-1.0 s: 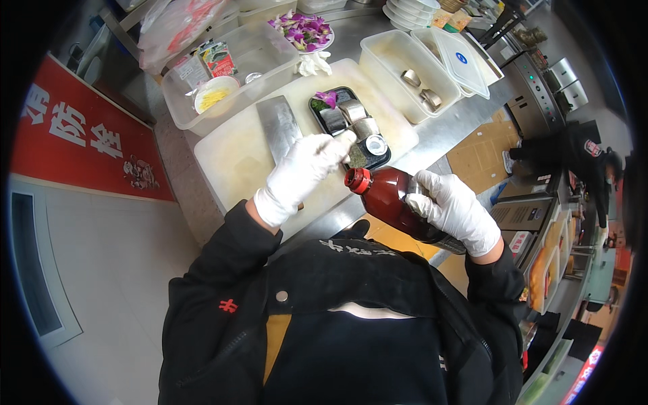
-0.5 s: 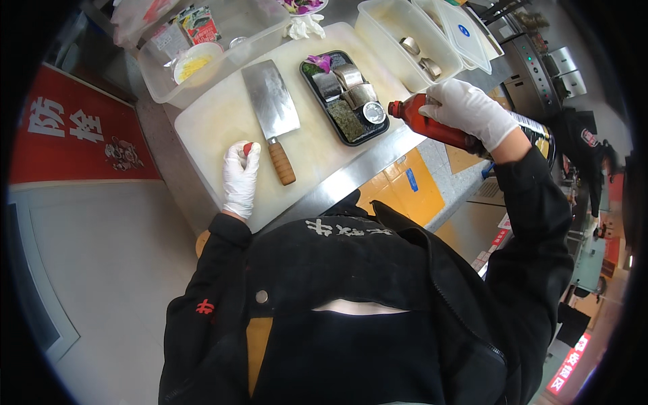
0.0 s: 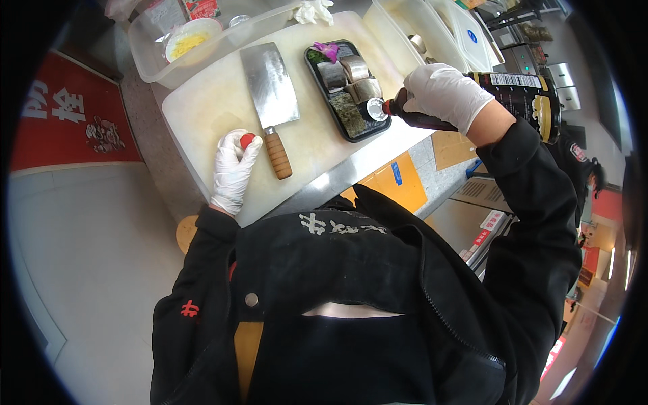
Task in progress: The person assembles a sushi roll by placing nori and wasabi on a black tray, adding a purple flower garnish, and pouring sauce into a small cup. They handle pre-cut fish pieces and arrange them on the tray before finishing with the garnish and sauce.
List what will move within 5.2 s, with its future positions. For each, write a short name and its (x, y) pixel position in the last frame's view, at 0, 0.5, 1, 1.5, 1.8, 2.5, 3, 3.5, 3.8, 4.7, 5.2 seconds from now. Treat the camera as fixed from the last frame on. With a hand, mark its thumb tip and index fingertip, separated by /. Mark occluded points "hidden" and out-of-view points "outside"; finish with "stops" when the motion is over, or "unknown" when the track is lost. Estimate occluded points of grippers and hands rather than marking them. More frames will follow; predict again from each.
dark soy sauce bottle: (481, 102) (485, 88) (485, 85) (478, 80) stops
right hand: (412, 101)/(423, 97) (417, 98)/(425, 88) (414, 96)/(421, 85) (413, 95)/(419, 84) (411, 98)/(418, 87) stops

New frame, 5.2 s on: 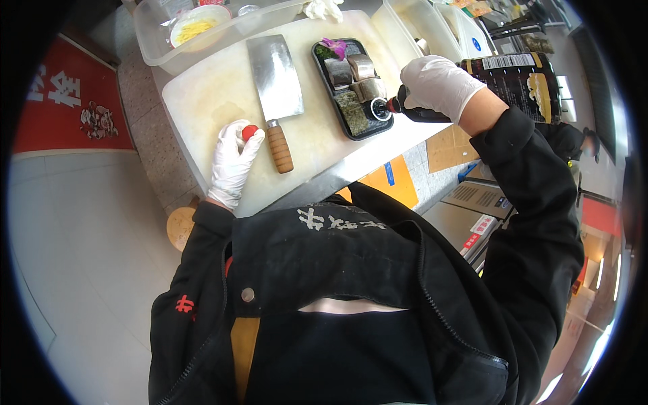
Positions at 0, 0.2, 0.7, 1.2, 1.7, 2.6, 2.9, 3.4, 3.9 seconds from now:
dark soy sauce bottle: (480, 88) (477, 91) (436, 141) (413, 152) (420, 149) (419, 167) (390, 55) outside outside
red bottle cap: (249, 133) (249, 132) (244, 133) (239, 104) (378, 108) (375, 120) outside hidden hidden
left hand: (261, 134)/(249, 126) (261, 134)/(250, 126) (254, 134)/(244, 124) (246, 108)/(245, 99) (374, 97)/(380, 97) (385, 139)/(401, 103) (195, 70)/outside (125, 149)/(123, 135) (173, 109)/(171, 95)
right hand: (416, 97)/(420, 89) (413, 101)/(418, 91) (419, 131)/(422, 125) (413, 142)/(414, 136) (427, 147)/(425, 142) (422, 161)/(427, 159) (449, 47)/(433, 30) outside outside

